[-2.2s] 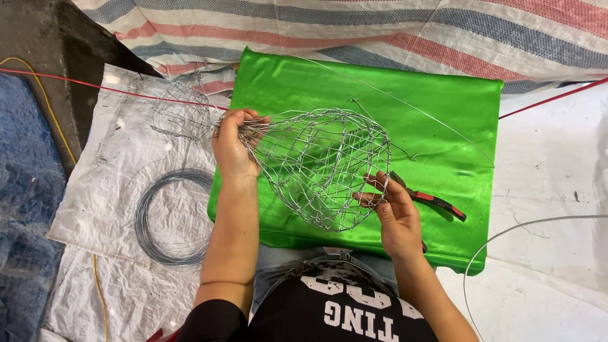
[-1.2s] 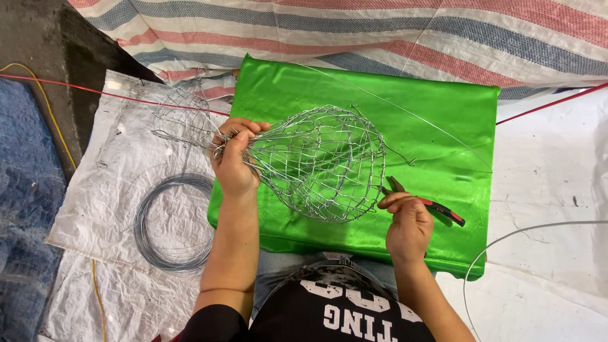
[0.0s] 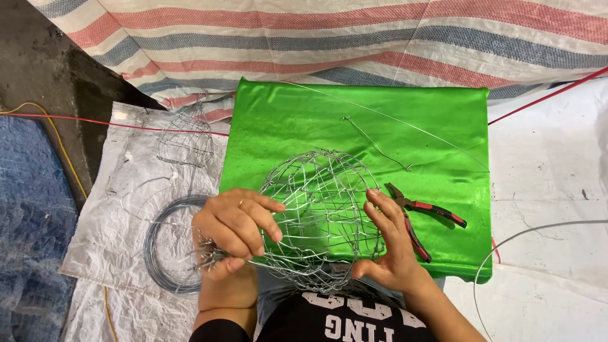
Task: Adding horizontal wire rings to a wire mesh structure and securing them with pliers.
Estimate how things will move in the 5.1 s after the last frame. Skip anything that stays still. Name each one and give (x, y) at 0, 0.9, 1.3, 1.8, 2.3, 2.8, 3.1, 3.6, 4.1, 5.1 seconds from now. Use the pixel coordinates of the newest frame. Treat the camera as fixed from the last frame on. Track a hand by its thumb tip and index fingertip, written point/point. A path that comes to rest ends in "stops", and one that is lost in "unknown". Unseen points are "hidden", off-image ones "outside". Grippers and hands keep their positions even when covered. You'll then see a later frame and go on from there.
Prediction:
large vase-shaped silver wire mesh frame: (309, 223) (309, 195) (319, 182) (320, 173) (321, 170) (319, 172) (322, 172) (321, 172) (324, 172) (334, 178)
left hand: (243, 263)/(248, 262) (294, 269)/(305, 261) (319, 271)/(326, 275) (333, 258)/(331, 258) (331, 254)/(329, 254) (323, 256)/(321, 256) (321, 255)/(327, 257) (322, 254)/(329, 256) (332, 254)/(332, 256) (353, 263)/(359, 266)
right hand: (347, 277)/(362, 206) (330, 248)/(358, 199) (341, 224)/(366, 196) (366, 200)/(383, 170) (333, 209)/(340, 177) (345, 218)/(337, 178) (346, 217)/(344, 181) (348, 218)/(341, 185) (342, 213)/(343, 184) (366, 167)/(362, 151)

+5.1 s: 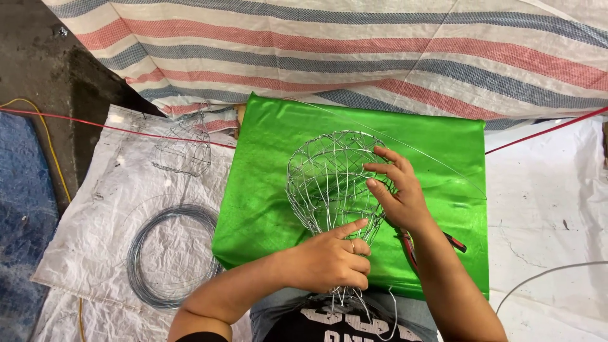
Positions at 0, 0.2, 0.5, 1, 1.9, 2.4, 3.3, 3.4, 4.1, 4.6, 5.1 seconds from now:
large vase-shaped silver wire mesh frame: (338, 193) (340, 193) (342, 193) (342, 193) (346, 191) (353, 180) (371, 193) (373, 193) (380, 200) stops
left hand: (354, 279)/(359, 282) (359, 281)/(363, 283) (363, 279)/(366, 282) (363, 278)/(369, 284) (367, 275)/(376, 279) (433, 234)/(428, 235) (403, 228)/(409, 173) (370, 209)/(375, 171) (371, 206)/(372, 189) (377, 208)/(371, 197) (376, 208)/(368, 201)
right hand: (369, 184)/(365, 169) (374, 184)/(362, 171) (364, 187)/(365, 176) (367, 195)/(367, 174) (375, 199)/(382, 160) (404, 212)/(416, 185) (407, 208)/(431, 191) (418, 211)/(439, 194) (417, 216)/(437, 195) stops

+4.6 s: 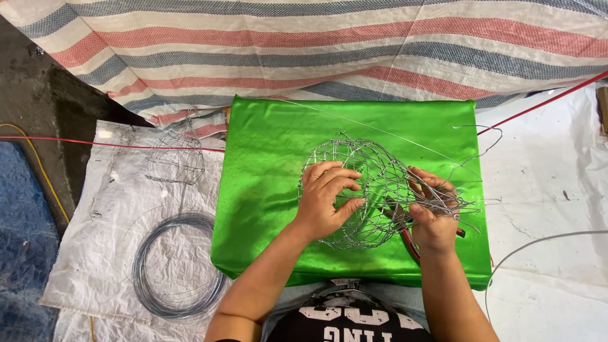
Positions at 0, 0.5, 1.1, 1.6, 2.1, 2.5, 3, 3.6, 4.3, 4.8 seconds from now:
large vase-shaped silver wire mesh frame: (367, 194) (366, 194) (370, 196) (367, 199) (366, 199) (365, 197) (364, 195) (365, 195) (368, 192) (378, 188)
left hand: (366, 200)/(358, 189) (365, 200)/(357, 193) (350, 197)/(355, 188) (373, 203)/(359, 198) (352, 195)/(353, 196) (354, 195)/(351, 202) (351, 187)/(354, 192) (356, 198)/(357, 191) (328, 214)/(314, 202) (340, 218)/(321, 181)
right hand: (408, 206)/(428, 183) (405, 205)/(427, 184) (412, 209)/(430, 186) (405, 209)/(425, 189) (401, 207)/(421, 186) (403, 202)/(423, 183) (404, 203)/(421, 184) (404, 203)/(423, 181) (414, 200)/(433, 178) (443, 194)/(458, 174)

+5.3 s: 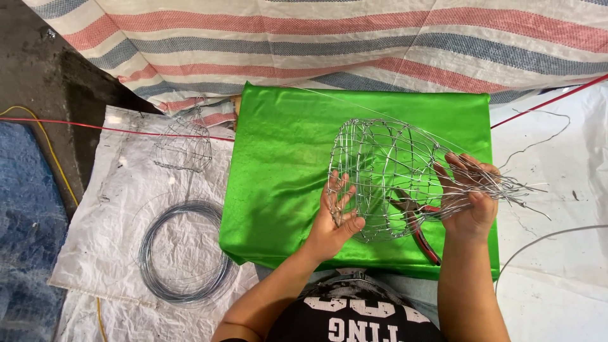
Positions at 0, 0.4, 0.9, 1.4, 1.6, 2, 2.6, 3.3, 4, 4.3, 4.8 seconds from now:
large vase-shaped silver wire mesh frame: (394, 181) (397, 185) (391, 185) (386, 186) (385, 189) (385, 187) (384, 183) (383, 183) (381, 188) stops
left hand: (365, 220)/(334, 172) (366, 231)/(331, 180) (361, 223)/(325, 177) (348, 210)/(322, 177) (343, 210)/(320, 178) (346, 215)/(329, 178) (334, 204)/(331, 185) (347, 225)/(328, 194) (343, 217)/(340, 216) (354, 233)/(341, 214) (343, 223)/(335, 209)
right hand: (474, 193)/(484, 169) (478, 197)/(484, 160) (476, 197)/(475, 151) (488, 200)/(480, 142) (472, 201)/(472, 143) (497, 205)/(479, 144) (435, 177)/(451, 149) (455, 170)/(455, 148) (444, 165)/(436, 149) stops

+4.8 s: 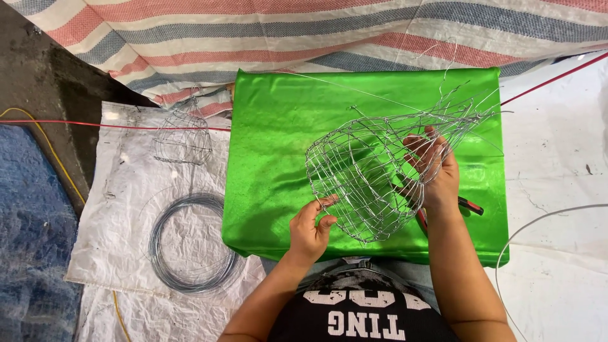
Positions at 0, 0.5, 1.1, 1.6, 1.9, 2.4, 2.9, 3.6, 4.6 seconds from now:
large vase-shaped silver wire mesh frame: (374, 174) (367, 174) (364, 177) (359, 178) (358, 178) (357, 178) (357, 178) (356, 177) (352, 175)
left hand: (338, 215)/(331, 201) (356, 215)/(320, 169) (362, 214)/(326, 165) (363, 212)/(343, 168) (375, 206)/(347, 166) (365, 194)/(347, 170) (375, 199)/(344, 170) (368, 193)/(341, 169) (363, 189)/(335, 169)
right hand: (439, 147)/(431, 129) (425, 148)/(419, 130) (416, 151)/(412, 133) (411, 150)/(407, 133) (409, 152)/(404, 133) (405, 151)/(401, 134) (403, 152)/(399, 137) (402, 150)/(396, 141) (394, 150)/(392, 134)

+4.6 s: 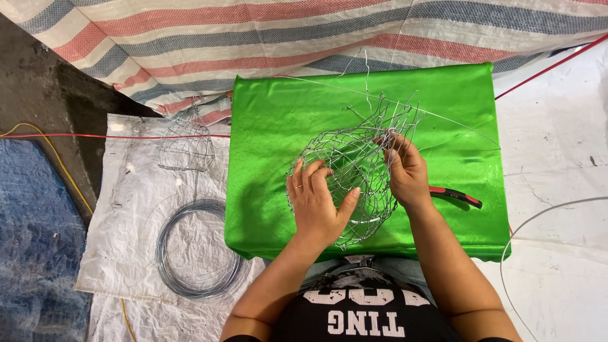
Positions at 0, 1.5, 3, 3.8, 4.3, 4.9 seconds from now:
large vase-shaped silver wire mesh frame: (349, 178) (349, 177) (353, 162) (352, 152) (337, 150) (334, 154)
left hand: (360, 191)/(331, 172) (358, 198)/(331, 172) (350, 219)/(327, 158) (351, 202)/(319, 145) (334, 199)/(298, 148) (328, 202)/(295, 153)
right hand: (390, 151)/(387, 135) (388, 154)/(385, 141) (395, 126)/(395, 113) (407, 124)/(412, 105) (346, 208)/(389, 155) (344, 209)/(382, 159)

